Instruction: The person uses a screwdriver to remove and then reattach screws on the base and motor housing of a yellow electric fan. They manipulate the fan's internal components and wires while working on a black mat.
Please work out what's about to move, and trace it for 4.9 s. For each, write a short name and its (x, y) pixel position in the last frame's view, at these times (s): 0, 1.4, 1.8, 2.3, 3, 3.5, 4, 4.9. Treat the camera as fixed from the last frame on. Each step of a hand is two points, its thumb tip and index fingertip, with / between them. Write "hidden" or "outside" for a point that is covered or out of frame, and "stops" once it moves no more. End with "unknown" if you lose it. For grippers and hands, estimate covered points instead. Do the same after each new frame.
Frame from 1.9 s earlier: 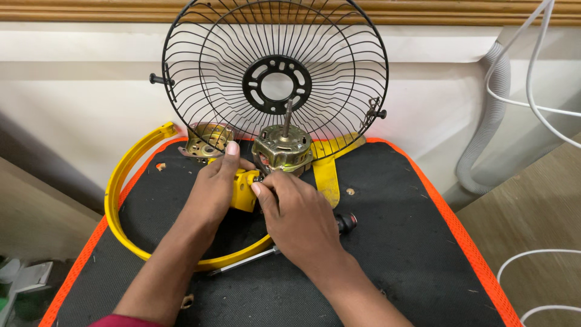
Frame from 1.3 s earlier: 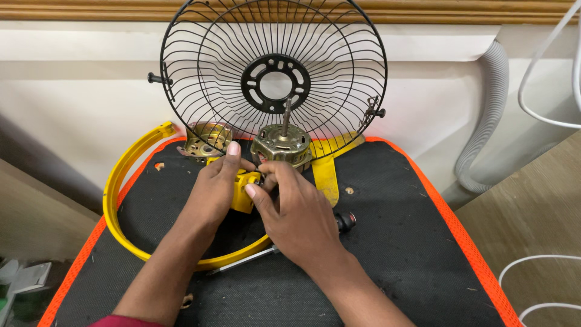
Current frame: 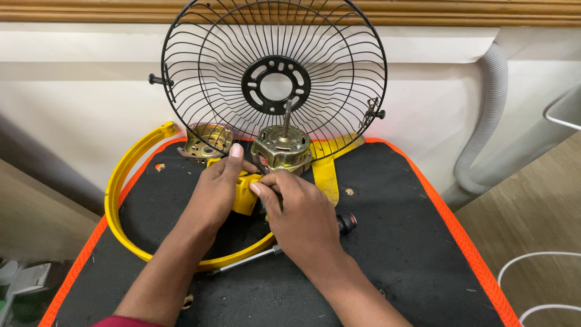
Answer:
right hand: (254, 188)/(265, 187) (256, 188)/(266, 183) (256, 190)/(265, 189) (253, 187)/(264, 182) (256, 189)/(266, 184) (255, 190)/(266, 187) (257, 192)/(271, 197) (254, 188)/(267, 187)

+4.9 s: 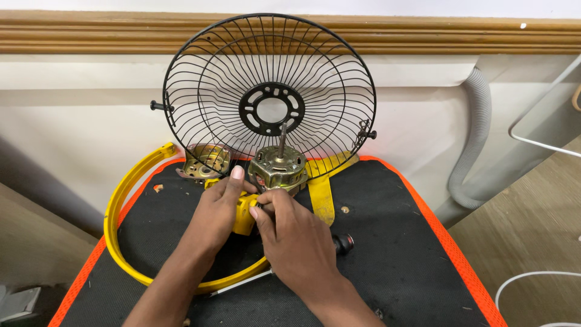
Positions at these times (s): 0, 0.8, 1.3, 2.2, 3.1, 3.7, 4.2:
yellow plastic fan housing block: (243, 213) (241, 213) (243, 212) (243, 214) (242, 200) (226, 191) (217, 194)
red and black screwdriver: (271, 272) (271, 272) (271, 272) (271, 272) (271, 272) (271, 272) (286, 262)
left hand: (237, 171)/(253, 195) (234, 168)/(251, 194) (236, 170)/(253, 193) (237, 172)/(253, 195) (268, 195)/(260, 189) (246, 183)/(240, 175) (224, 171)/(224, 168)
right hand: (251, 207)/(264, 205) (255, 211)/(266, 204) (255, 210)/(267, 217) (254, 212)/(263, 208) (262, 203)/(267, 200) (296, 257)/(288, 227) (319, 263)/(316, 235)

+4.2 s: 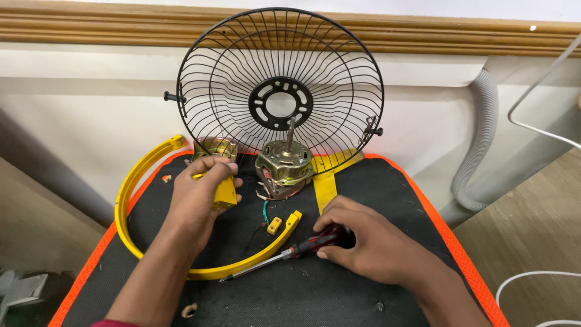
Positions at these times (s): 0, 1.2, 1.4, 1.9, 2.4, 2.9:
yellow plastic fan housing block: (222, 189) (223, 195) (224, 195) (231, 198) (229, 200) (220, 199)
red and black screwdriver: (289, 253) (301, 173) (303, 174) (306, 179) (306, 188) (299, 191)
small dark screw: hidden (235, 179) (237, 181) (244, 186) (242, 188) (233, 188)
left hand: (230, 166)/(231, 164) (223, 160)/(234, 172) (224, 161)/(235, 175) (236, 163)/(243, 179) (233, 165)/(240, 182) (221, 166)/(230, 182)
right hand: (321, 259)/(318, 232) (355, 164)/(363, 155) (356, 165)/(363, 155) (353, 170)/(361, 156) (339, 177)/(358, 171) (334, 180)/(342, 184)

